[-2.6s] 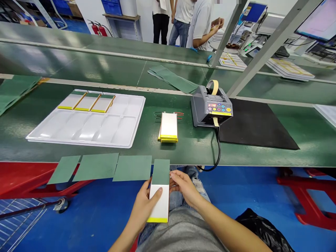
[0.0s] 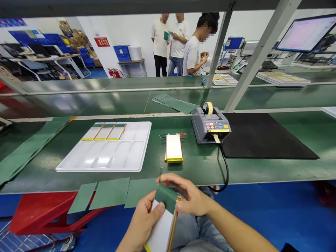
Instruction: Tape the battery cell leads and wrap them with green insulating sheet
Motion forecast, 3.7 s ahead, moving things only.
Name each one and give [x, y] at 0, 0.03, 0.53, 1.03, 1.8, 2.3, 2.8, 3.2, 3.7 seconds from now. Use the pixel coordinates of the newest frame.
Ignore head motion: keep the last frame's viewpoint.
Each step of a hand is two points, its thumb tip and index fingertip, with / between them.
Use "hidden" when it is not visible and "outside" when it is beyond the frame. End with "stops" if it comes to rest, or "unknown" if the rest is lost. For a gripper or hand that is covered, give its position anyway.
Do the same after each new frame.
silver battery cell with yellow edges: [161, 223] [157, 219] [126, 132] [127, 131] stops
green insulating sheet: [166, 197] [161, 191] [128, 123] [130, 124] stops
silver battery cell with yellow edges: [174, 147] [174, 147] [174, 147] [174, 147] [174, 144] [161, 150] [166, 189] [187, 225] [188, 232]
piece of pale yellow tape: [216, 139] [216, 139] [216, 139] [216, 139] [216, 137] [234, 138] [207, 143] [203, 199] [198, 198]
piece of pale yellow tape: hidden hidden hidden hidden hidden [218, 136] [213, 133] [187, 161] [180, 165]
left hand: [166, 201]/[170, 196] [160, 193]/[163, 190] [124, 123]/[124, 129] unknown

